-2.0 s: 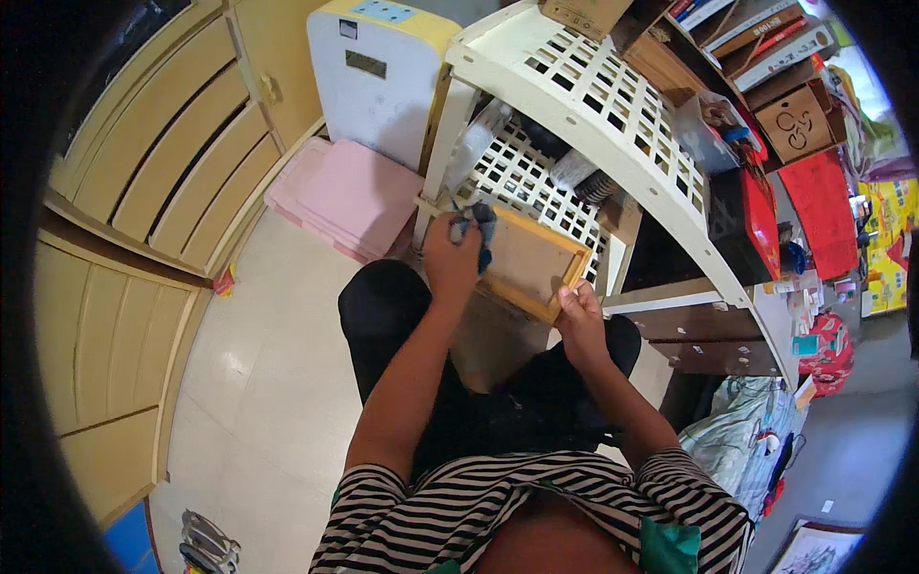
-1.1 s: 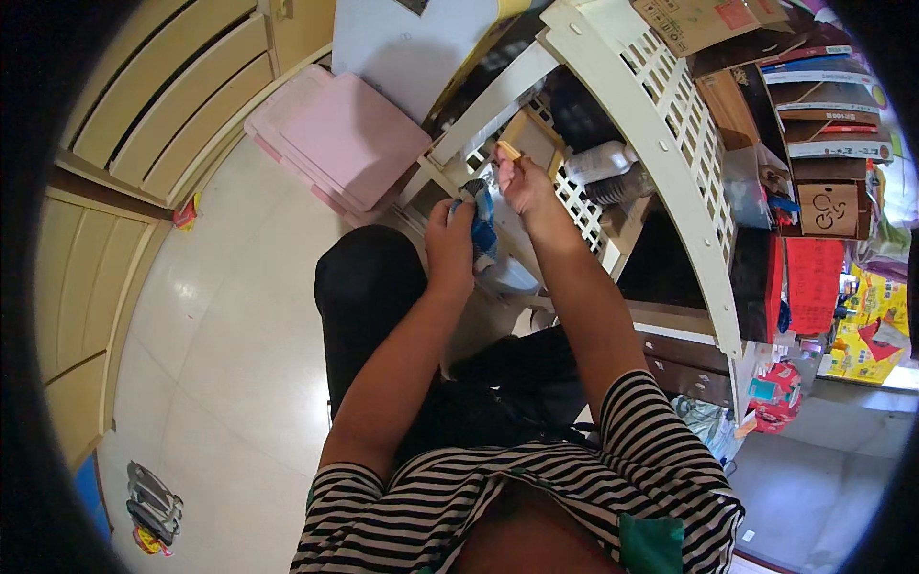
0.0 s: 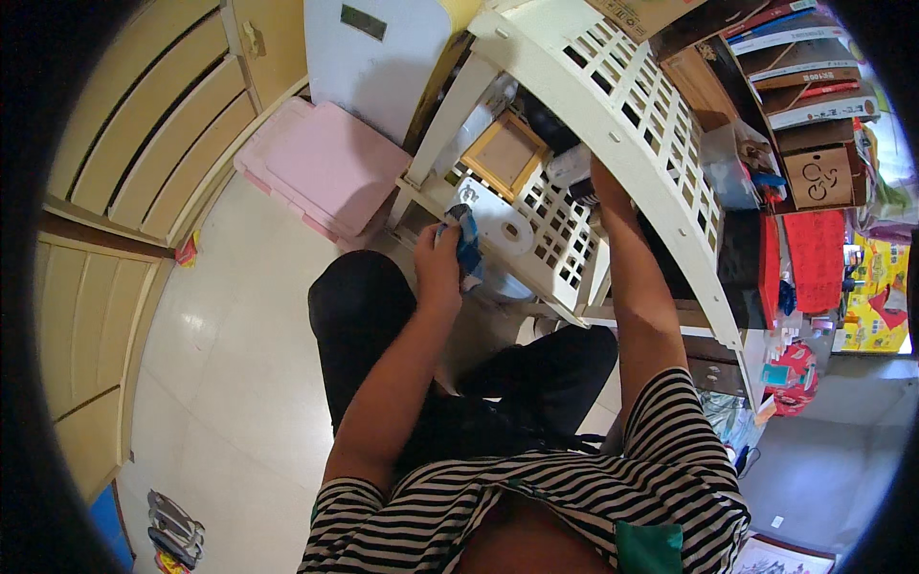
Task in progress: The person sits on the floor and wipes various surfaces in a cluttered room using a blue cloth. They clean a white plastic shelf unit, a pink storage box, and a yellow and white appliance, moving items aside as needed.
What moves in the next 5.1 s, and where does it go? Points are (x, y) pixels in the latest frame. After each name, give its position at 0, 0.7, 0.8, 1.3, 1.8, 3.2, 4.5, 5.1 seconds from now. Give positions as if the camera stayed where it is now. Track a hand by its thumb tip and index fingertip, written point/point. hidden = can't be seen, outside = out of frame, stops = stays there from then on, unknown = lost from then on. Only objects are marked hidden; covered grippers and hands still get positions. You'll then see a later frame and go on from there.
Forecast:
blue checkered cloth: (467, 244) (460, 252) (466, 262) (491, 392) (394, 397) (447, 352) (417, 340) (427, 342)
white pump bottle: (570, 166) (586, 231) (593, 266) (550, 354) (373, 334) (428, 368) (403, 338) (436, 375)
left hand: (452, 224)/(455, 227) (454, 233)/(457, 228) (458, 246)/(462, 233) (521, 364)/(533, 308) (403, 337)/(341, 301) (445, 331)/(399, 289) (365, 325)/(321, 253) (443, 345)/(334, 271)
right hand: (598, 145)/(613, 130) (605, 234)/(629, 221) (603, 262)/(633, 249) (535, 380)/(556, 324) (412, 439)/(409, 383) (422, 379)/(414, 330) (419, 265)/(401, 249) (432, 249)/(404, 248)

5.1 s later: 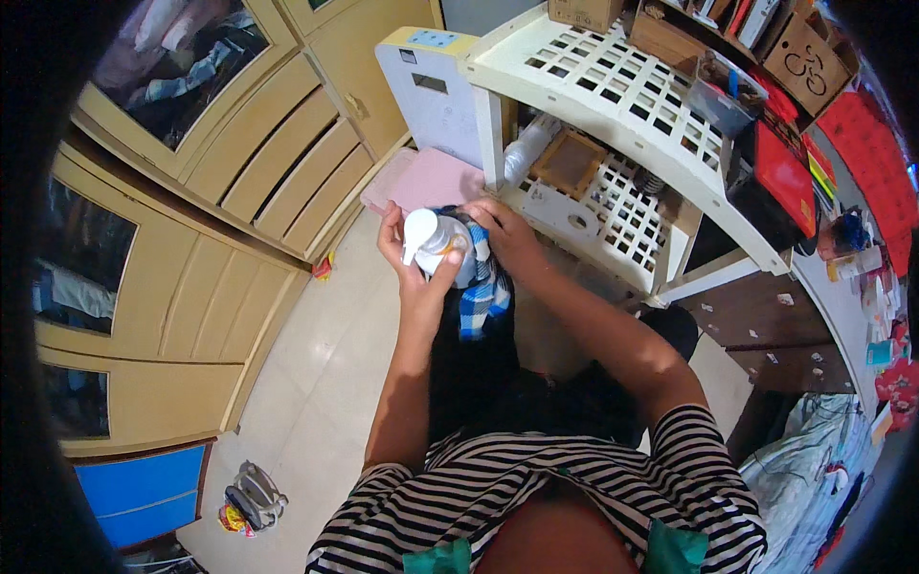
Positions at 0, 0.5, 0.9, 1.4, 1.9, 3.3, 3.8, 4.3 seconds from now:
blue checkered cloth: (482, 284) (488, 278) (497, 280) (524, 320) (582, 315) (594, 197) (654, 219) (642, 236)
white pump bottle: (439, 245) (446, 248) (445, 271) (462, 273) (560, 247) (571, 140) stops
clear ribbed bottle with yellow nozzle cap: (649, 181) (649, 181) (649, 181) (649, 181) (649, 181) (649, 181) (641, 187) (632, 193)
left hand: (465, 252)/(404, 215) (477, 257)/(382, 206) (444, 259)/(434, 233) (460, 267)/(442, 245) (583, 248)/(570, 226) (555, 198)/(558, 192) (562, 203)/(564, 198) (561, 213)/(562, 207)
right hand: (476, 211)/(462, 216) (447, 203)/(431, 202) (460, 221)/(446, 228) (514, 233)/(487, 253) (556, 285)/(567, 229) (586, 152)/(606, 139) (657, 161)/(680, 156) (642, 192)/(666, 185)

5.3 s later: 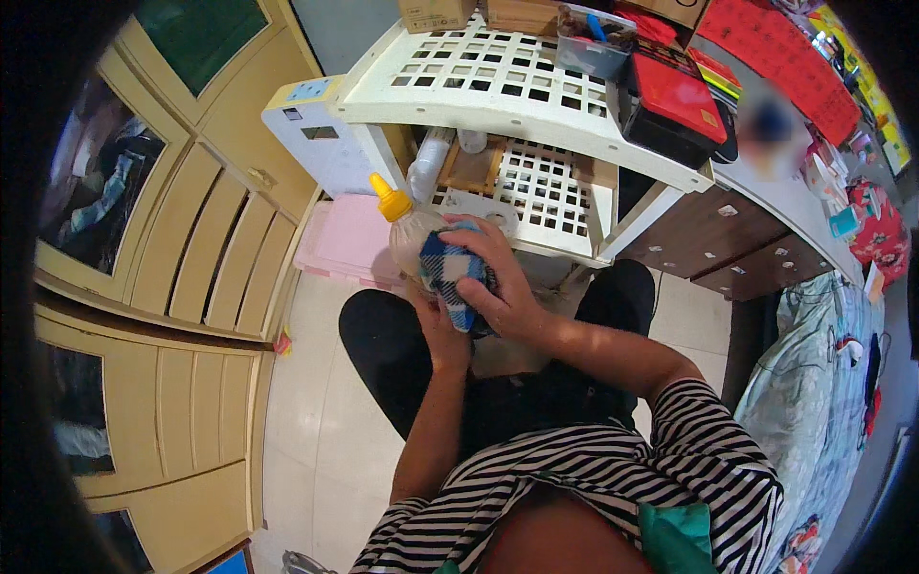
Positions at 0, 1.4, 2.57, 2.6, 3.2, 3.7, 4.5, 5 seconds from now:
blue checkered cloth: (454, 273) (448, 217) (461, 207) (457, 211) (408, 256) (475, 173) (434, 243) (483, 343)
clear ribbed bottle with yellow nozzle cap: (418, 244) (462, 304) (460, 293) (454, 292) (475, 319) (476, 273) (416, 288) (395, 294)
left hand: (449, 282)/(408, 260) (442, 322)/(452, 285) (482, 324)/(446, 271) (476, 324)/(445, 270) (428, 340)/(503, 304) (506, 315)/(458, 269) (454, 322)/(400, 265) (440, 300)/(361, 280)
right hand: (463, 275)/(450, 234) (479, 234)/(465, 192) (489, 219)/(468, 197) (486, 224)/(464, 205) (464, 244)/(432, 206) (463, 203)/(483, 149) (454, 255)/(431, 243) (469, 282)/(456, 301)

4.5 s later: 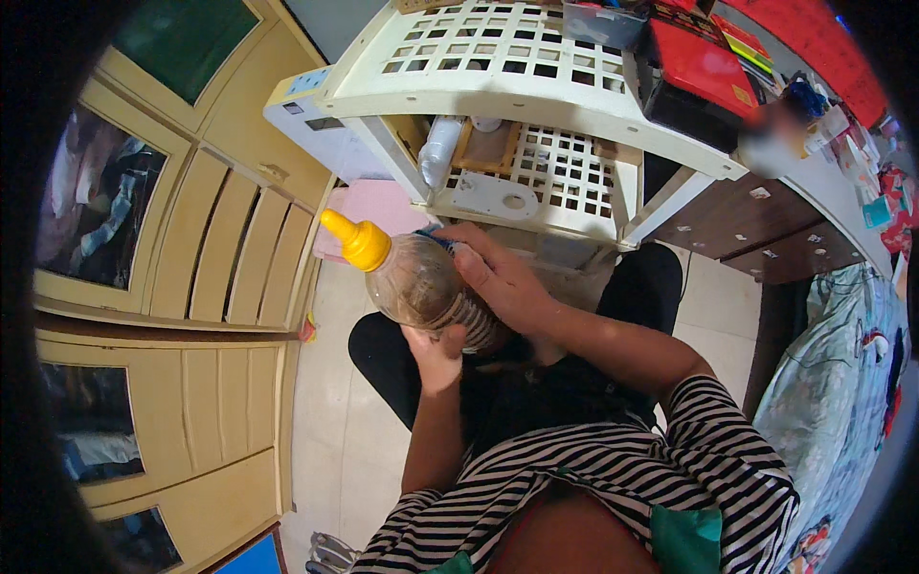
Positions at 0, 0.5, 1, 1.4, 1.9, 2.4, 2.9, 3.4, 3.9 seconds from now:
blue checkered cloth: (438, 241) (492, 336) (537, 176) (534, 154) (567, 160) (541, 202) (528, 177) (582, 184) (620, 188)
clear ribbed bottle with yellow nozzle cap: (424, 287) (404, 290) (379, 295) (409, 283) (420, 268) (420, 270) (423, 274) (441, 268) (444, 276)
left hand: (459, 329)/(407, 262) (450, 298)/(369, 277) (403, 295)/(349, 292) (436, 279)/(382, 280) (454, 270)/(399, 262) (453, 275)/(404, 262) (457, 280)/(406, 267) (472, 274)/(423, 254) (474, 288)/(425, 265)
right hand: (459, 254)/(436, 239) (484, 274)/(472, 290) (530, 137)/(552, 115) (562, 157)/(557, 132) (584, 137)/(576, 110) (575, 212)/(553, 194) (568, 221)/(553, 191) (599, 167)/(597, 144) (626, 189)/(640, 175)

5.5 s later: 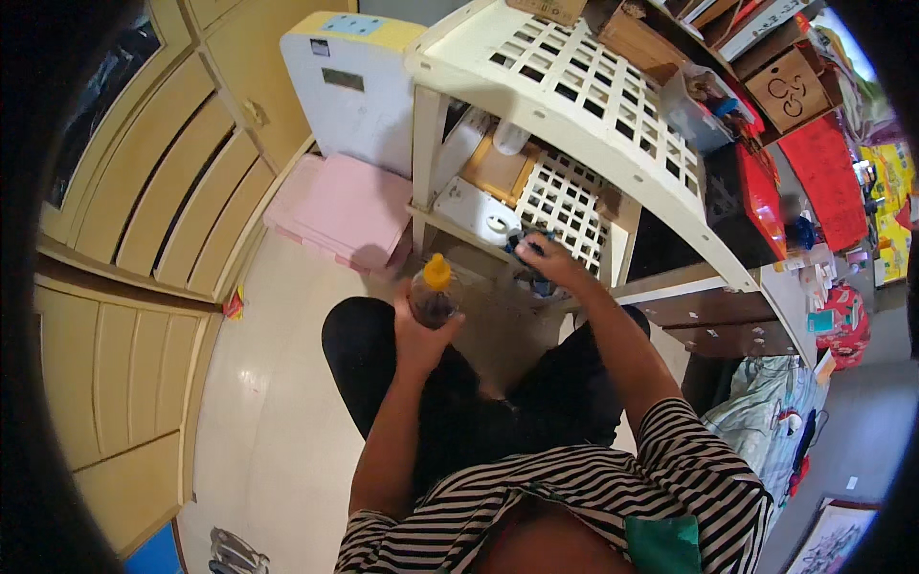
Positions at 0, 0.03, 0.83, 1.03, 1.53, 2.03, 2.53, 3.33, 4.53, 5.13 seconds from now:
blue checkered cloth: (531, 254) (530, 257) (527, 246) (527, 246) (527, 246) (527, 246) (527, 246) (527, 246) (624, 223) (524, 221)
clear ribbed bottle with yellow nozzle cap: (434, 294) (428, 294) (425, 296) (429, 296) (424, 294) (429, 290) (455, 298) (556, 156) (551, 162) (551, 162)
flat white plastic plate with a hole: (477, 211) (477, 211) (468, 211) (509, 190) (578, 192) stops
left hand: (464, 321)/(417, 282) (460, 320)/(414, 281) (455, 318)/(410, 281) (458, 318)/(414, 282) (456, 316)/(413, 280) (460, 313)/(416, 277) (465, 326)/(434, 283) (438, 301)/(434, 291) (436, 305)/(435, 297) (453, 304)/(451, 296)
right hand: (516, 257)/(524, 246) (518, 253)/(527, 242) (503, 217)/(510, 199) (539, 204)/(552, 195) (588, 209)/(604, 213) (541, 222)/(546, 210) (461, 328)/(457, 268) (570, 151)/(588, 134) (606, 241)/(628, 230) (498, 244)/(502, 229)

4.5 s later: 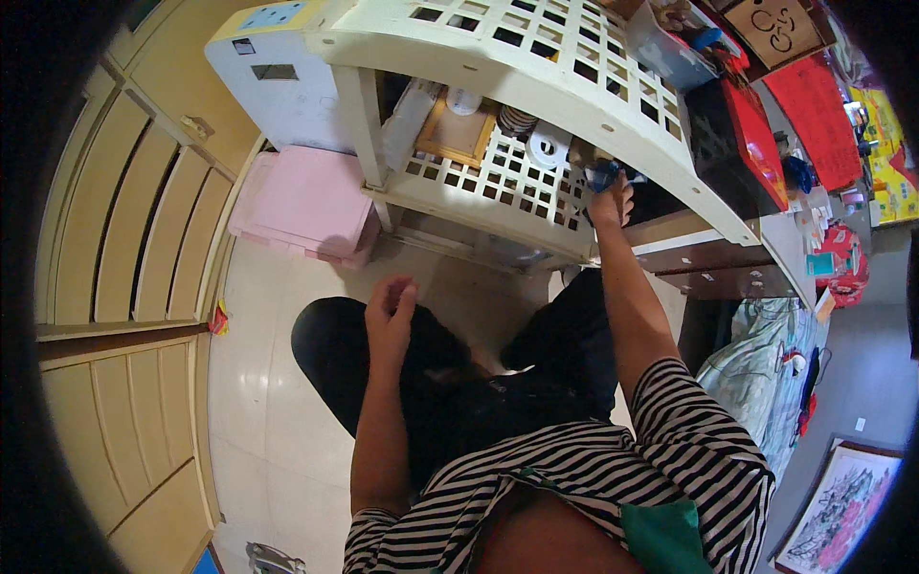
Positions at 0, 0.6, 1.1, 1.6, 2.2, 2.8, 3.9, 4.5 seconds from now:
blue checkered cloth: (606, 177) (486, 191) (559, 231) (386, 203) (545, 225) (467, 222) (482, 230) (593, 396)
left hand: (411, 288)/(409, 279) (428, 285)/(426, 276) (427, 292)/(424, 282) (424, 295)/(422, 286) (417, 298)/(415, 289) (423, 302)/(417, 292) (404, 312)/(400, 302) (407, 333)/(401, 323)
right hand: (589, 193)/(611, 180) (472, 210)/(474, 193) (570, 237)/(576, 222) (395, 196)/(414, 182) (504, 238)/(518, 219) (473, 214)/(479, 185) (499, 232)/(508, 198) (570, 262)/(563, 234)

